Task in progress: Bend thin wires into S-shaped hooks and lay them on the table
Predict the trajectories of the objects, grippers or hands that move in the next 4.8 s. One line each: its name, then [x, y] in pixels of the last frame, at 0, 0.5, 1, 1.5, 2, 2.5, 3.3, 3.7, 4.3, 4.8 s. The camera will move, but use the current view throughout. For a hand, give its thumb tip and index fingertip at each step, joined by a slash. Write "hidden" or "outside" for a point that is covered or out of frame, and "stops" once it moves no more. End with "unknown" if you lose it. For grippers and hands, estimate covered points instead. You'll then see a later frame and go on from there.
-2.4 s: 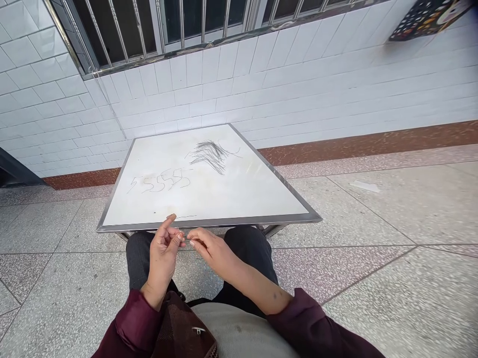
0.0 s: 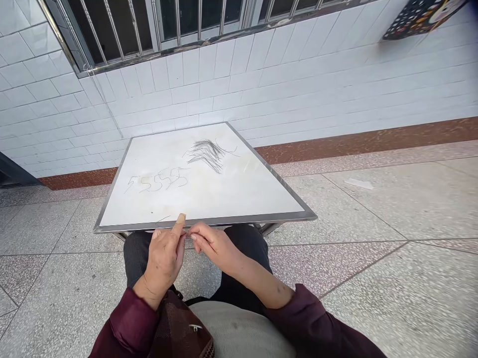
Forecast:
thin wire hook: [176, 229] [170, 225] [167, 222] [166, 224] [179, 213] [180, 216] [199, 179] [194, 177] [191, 173] [182, 171]
left hand: [182, 236]/[184, 216] [178, 231]/[179, 210] [181, 231]/[186, 211] [185, 234]/[200, 216] [183, 238]/[179, 222] [191, 242]/[185, 226] [145, 240]/[146, 237] [145, 244]/[147, 242] [161, 230]/[166, 225] [158, 176]/[154, 169]
right hand: [192, 234]/[191, 241] [189, 237]/[191, 245] [185, 242]/[190, 251] [191, 229]/[192, 234] [197, 216]/[194, 216] [195, 218]/[193, 220] [208, 181]/[206, 184] [201, 180]/[199, 182] [198, 174]/[196, 176] [179, 176]/[179, 177]

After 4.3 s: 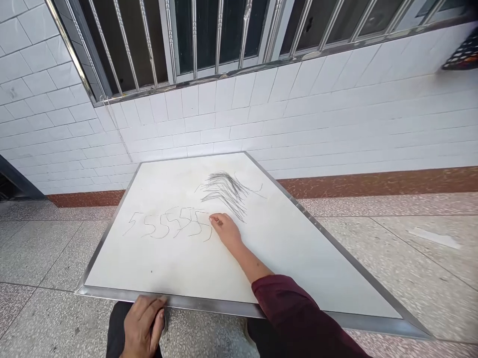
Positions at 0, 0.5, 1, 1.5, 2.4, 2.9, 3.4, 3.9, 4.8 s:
thin wire hook: [205, 224] [193, 220] [193, 220] [193, 220] [193, 220] [193, 220] [193, 220] [193, 220] hidden
S-shaped wire hook: [194, 222] [185, 220] [185, 223] [186, 223] [189, 225] [180, 231] [181, 233] [183, 238] [180, 232]
left hand: [159, 311]/[167, 302] [162, 221]/[158, 211] [163, 223]/[160, 215] [167, 223]/[163, 215] [169, 224]/[166, 217] [171, 221]/[177, 220] [174, 223]/[180, 227] [177, 224]/[181, 230] [172, 221]/[174, 220]
right hand: [213, 220]/[210, 221] [188, 218]/[188, 219] [191, 218]/[190, 222] unknown

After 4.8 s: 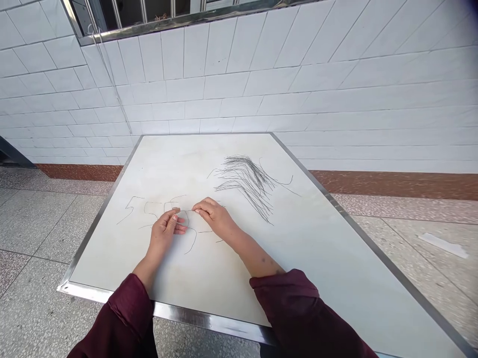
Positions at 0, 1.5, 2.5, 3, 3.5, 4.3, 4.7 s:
thin wire hook: hidden [220, 220] [185, 218] [184, 223] [182, 218] hidden hidden
S-shaped wire hook: [187, 227] [206, 216] hidden hidden hidden hidden hidden
thin dark wire: hidden hidden hidden hidden hidden [239, 195] [227, 211]
left hand: [178, 214]/[181, 211] [169, 221]/[172, 211] [177, 225]/[179, 213] [175, 224]/[174, 215] [185, 232]/[187, 221] [172, 221]/[177, 213] [183, 235]/[186, 225]
right hand: [198, 209]/[192, 212] [227, 210]/[223, 202] [189, 217]/[182, 212] [194, 212]/[186, 204] [202, 206]/[195, 201] [253, 206]/[251, 209] [247, 242]/[247, 246]

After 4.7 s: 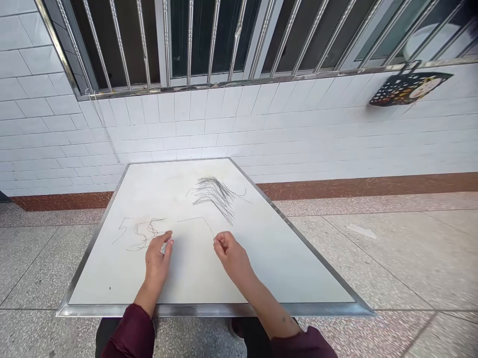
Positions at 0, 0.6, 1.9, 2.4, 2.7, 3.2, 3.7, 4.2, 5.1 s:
thin dark wire: [202, 219] [199, 319] outside outside outside outside outside outside [206, 356]
left hand: [171, 241]/[173, 234] [202, 321]/[201, 301] outside/[204, 338] outside/[192, 330] outside/[182, 314] outside/[195, 321] outside/[197, 320] outside/[199, 320] outside/[196, 305]
right hand: [216, 240]/[217, 243] [219, 338]/[215, 321] outside [238, 348]/[228, 345] outside/[247, 351] outside outside [212, 357]/outside [211, 352]/[205, 356]

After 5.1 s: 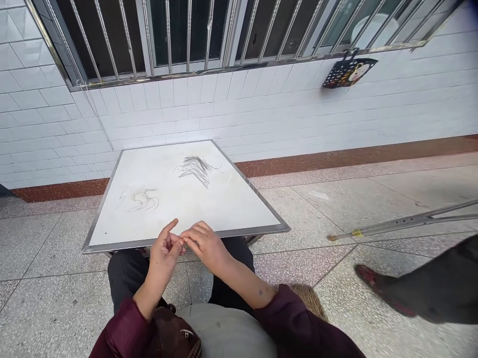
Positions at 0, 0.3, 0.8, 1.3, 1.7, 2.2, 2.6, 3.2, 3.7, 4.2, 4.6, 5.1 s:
thin dark wire: [181, 239] [184, 239] [187, 243] [187, 244] [183, 244] [184, 241] [182, 242] [182, 247] [183, 243] [184, 237] [175, 236] [173, 233]
left hand: [184, 238]/[177, 220] [184, 239]/[178, 220] [185, 243]/[183, 225] [186, 245]/[182, 228] [178, 241]/[174, 225] [181, 243]/[178, 225] [182, 243]/[179, 225] [189, 246]/[182, 227] [188, 245]/[181, 226] [185, 244]/[178, 225] [178, 240]/[175, 227] [173, 237]/[168, 224]
right hand: [185, 237]/[181, 240] [188, 235]/[185, 240] [190, 238]/[188, 242] [190, 239]/[189, 240] [214, 216]/[214, 216] [190, 239]/[184, 240] [187, 241]/[183, 243] [188, 244]/[186, 250] [189, 240]/[186, 246] [193, 235]/[187, 234] [179, 258]/[180, 259] [176, 257]/[177, 259]

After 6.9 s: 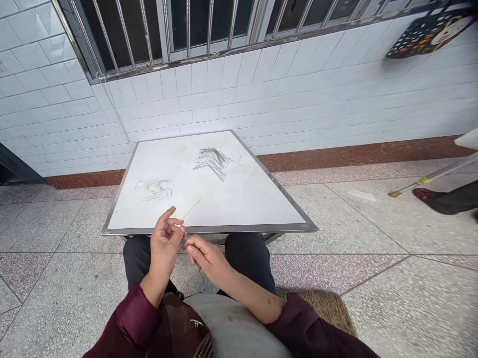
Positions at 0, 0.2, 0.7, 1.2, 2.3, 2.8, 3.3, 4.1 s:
thin dark wire: [184, 219] [183, 220] [183, 225] [187, 227] [195, 236] [197, 238] [197, 237] [196, 243]
left hand: [184, 226]/[175, 209] [182, 224]/[175, 210] [182, 224]/[179, 209] [185, 228]/[183, 213] [197, 240]/[195, 219] [200, 245]/[199, 221] [198, 242]/[191, 215] [196, 245]/[189, 216]
right hand: [188, 246]/[185, 253] [189, 246]/[188, 256] [187, 248]/[184, 252] [192, 250]/[192, 257] [202, 236]/[197, 241] [204, 235]/[199, 241] [206, 233]/[199, 237] [204, 242]/[201, 250]

